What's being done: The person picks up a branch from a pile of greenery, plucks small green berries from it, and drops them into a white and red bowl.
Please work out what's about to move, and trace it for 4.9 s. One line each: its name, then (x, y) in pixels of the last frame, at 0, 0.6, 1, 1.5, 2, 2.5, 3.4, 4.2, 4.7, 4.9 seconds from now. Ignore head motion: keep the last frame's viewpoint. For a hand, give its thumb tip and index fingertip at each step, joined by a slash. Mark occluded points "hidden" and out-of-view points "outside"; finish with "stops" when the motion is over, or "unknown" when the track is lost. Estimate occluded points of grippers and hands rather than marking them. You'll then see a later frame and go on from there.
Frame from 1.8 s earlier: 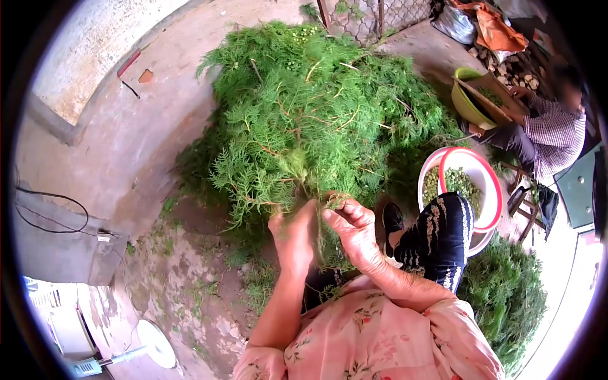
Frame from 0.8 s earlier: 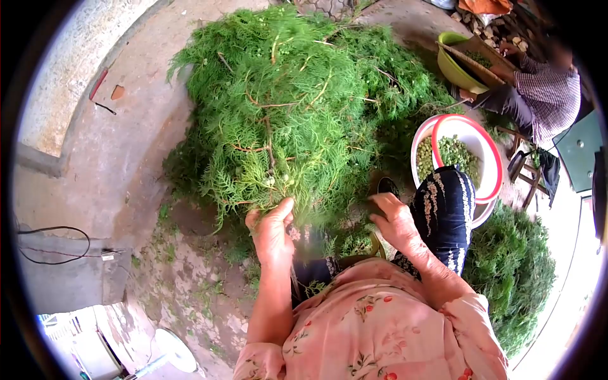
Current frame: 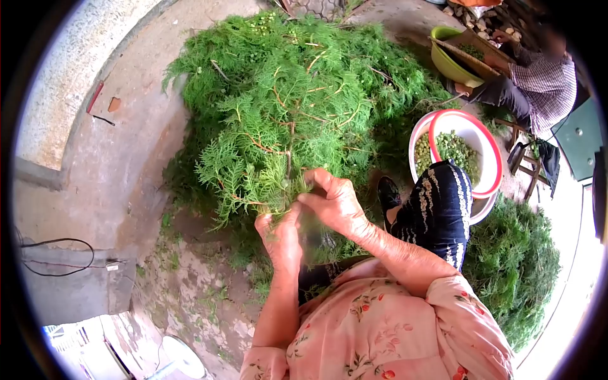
green cypress branch: (290, 133) (302, 131) (287, 134) (298, 129) (296, 131) (302, 132) (288, 124) (287, 82) (310, 65) (287, 61)
small green cypress sprig: hidden hidden hidden hidden hidden hidden hidden hidden (349, 138) (397, 159)
left hand: (297, 203)/(272, 205) (303, 201)/(276, 205) (296, 206)/(266, 210) (299, 206)/(272, 209) (298, 204)/(275, 208) (301, 203)/(275, 208) (283, 198)/(274, 192) (271, 157)/(283, 150) (311, 152)/(304, 157) (280, 149)/(280, 156)
right hand: (305, 195)/(306, 183) (319, 182)/(321, 177) (363, 150)/(358, 143) (307, 192)/(304, 176) (333, 158)/(333, 160) (300, 187)/(305, 166) (473, 126)/(473, 121) (497, 132)/(498, 123) (349, 166)/(349, 152) (403, 188)/(404, 183)

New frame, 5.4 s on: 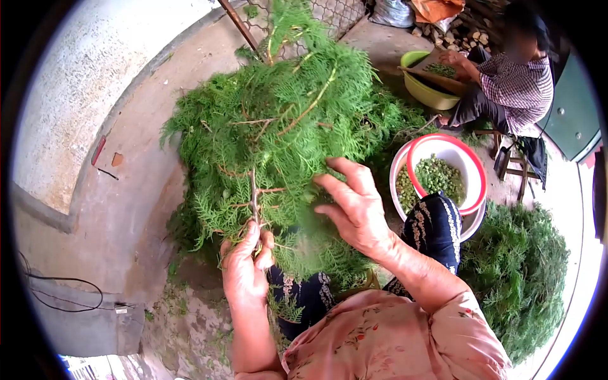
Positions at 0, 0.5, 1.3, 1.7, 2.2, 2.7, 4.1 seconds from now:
green cypress branch: (271, 150) (287, 166) (285, 172) (306, 175) (310, 175) (294, 181) (306, 162)
left hand: (249, 222)/(257, 226) (270, 236)/(278, 238) (264, 239)/(273, 244) (281, 242)/(285, 244) (287, 240)/(291, 244) (276, 239)/(284, 243) (280, 234)/(282, 236)
right hand: (324, 207)/(322, 176) (324, 216)/(321, 199) (387, 168)/(378, 181) (344, 212)/(348, 215) (353, 216)/(337, 208) (349, 218)/(345, 215) (470, 146)/(469, 144)

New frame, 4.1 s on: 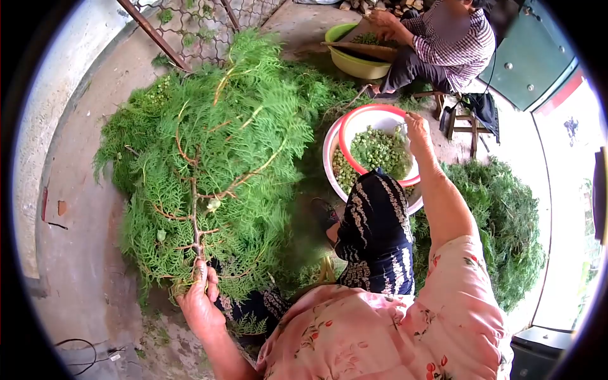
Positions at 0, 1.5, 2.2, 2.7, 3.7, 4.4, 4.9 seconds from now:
green cypress branch: (207, 176) (248, 184) (240, 192) (249, 195) (241, 187) (228, 188) (215, 192)
left hand: (198, 261)/(202, 261) (237, 262)/(240, 258) (232, 276)/(237, 268) (246, 276)/(240, 271) (238, 274)/(239, 271) (228, 260)/(229, 261) (228, 264)/(223, 259)
right hand: (404, 114)/(402, 112) (314, 161)/(313, 157) (223, 232)/(204, 220) (229, 180)/(224, 178) (222, 213)/(224, 214) (263, 193)/(253, 204) (254, 190)/(250, 199)

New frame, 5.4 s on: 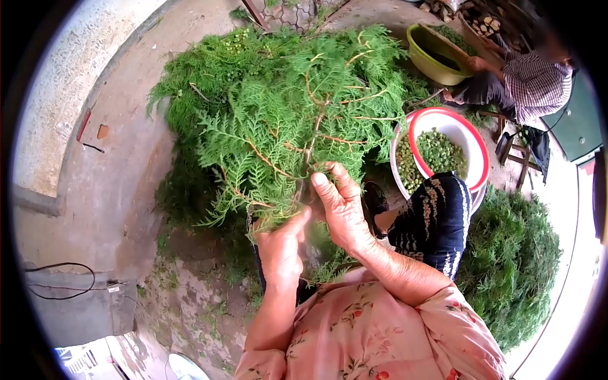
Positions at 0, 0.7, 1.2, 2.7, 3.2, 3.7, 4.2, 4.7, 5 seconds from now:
green cypress branch: (309, 141) (286, 139) (287, 134) (334, 64) (346, 48) (311, 63) (329, 64) (325, 66) (302, 65)
left hand: (307, 211)/(296, 201) (281, 211)/(275, 198) (278, 213)/(276, 207) (297, 183)/(286, 151) (325, 152)/(302, 111) (285, 123)/(278, 107) (276, 112)/(280, 114) (288, 94)/(295, 100) (283, 93)/(288, 95)
right hand: (318, 174)/(315, 169) (354, 182)/(348, 176) (474, 140)/(477, 137) (341, 118)/(331, 92) (362, 67)/(329, 53) (346, 59)/(314, 55) (358, 67)/(327, 54) (356, 88)/(333, 78) (366, 94)/(350, 84)

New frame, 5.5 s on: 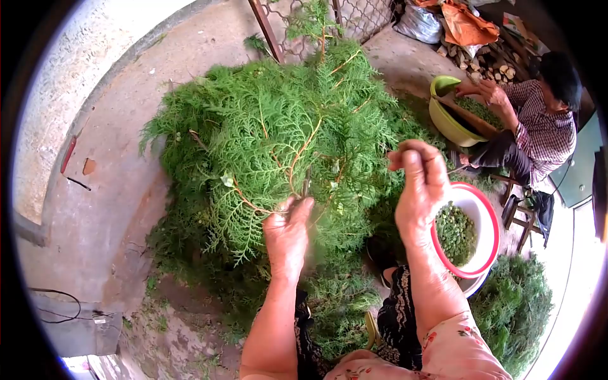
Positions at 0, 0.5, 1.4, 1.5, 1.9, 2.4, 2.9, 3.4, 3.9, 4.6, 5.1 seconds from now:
green cypress branch: (304, 147) (323, 136) (293, 148) (304, 148) (358, 149) (358, 148) (318, 151) (310, 141) (333, 145) (298, 142) (327, 147)
left hand: (309, 199)/(303, 194) (323, 203)/(319, 196) (310, 200)/(314, 199) (315, 200)/(317, 198) (330, 214)/(324, 204) (336, 215)/(333, 206) (313, 200)/(309, 199) (304, 191)/(305, 197) (322, 202)/(319, 206) (297, 198)/(295, 206) (317, 208)/(307, 211)
right hand: (408, 153)/(407, 143) (333, 191)/(338, 176) (368, 157)/(362, 159) (350, 177)/(344, 172) (333, 184)/(340, 165) (368, 161)/(364, 165) (411, 144)/(399, 142) (333, 196)/(331, 202) (339, 195)/(336, 195) (350, 188)/(341, 181) (350, 179)/(345, 185)

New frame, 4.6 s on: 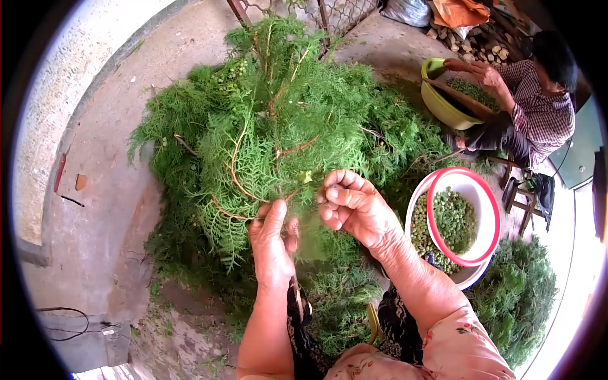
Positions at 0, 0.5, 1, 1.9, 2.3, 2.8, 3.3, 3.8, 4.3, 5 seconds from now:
green cypress branch: (275, 141) (307, 144) (296, 146) (313, 148) (290, 156) (304, 156) (319, 160) (290, 159) (332, 166) (359, 170)
left hand: (279, 201)/(278, 209) (300, 209)/(291, 212) (296, 205)/(291, 214) (307, 207)/(306, 214) (287, 205)/(288, 215) (290, 205)/(303, 210) (305, 207)/(307, 212) (274, 199)/(277, 204) (312, 195)/(310, 205) (342, 200)/(338, 209)
right hand: (333, 187)/(324, 179) (334, 177)/(329, 183) (364, 156)/(359, 163) (347, 170)/(345, 184) (386, 148)/(378, 149) (331, 197)/(330, 177) (329, 209)/(324, 202) (407, 176)/(406, 178) (473, 190)/(473, 189) (492, 190)/(486, 192)

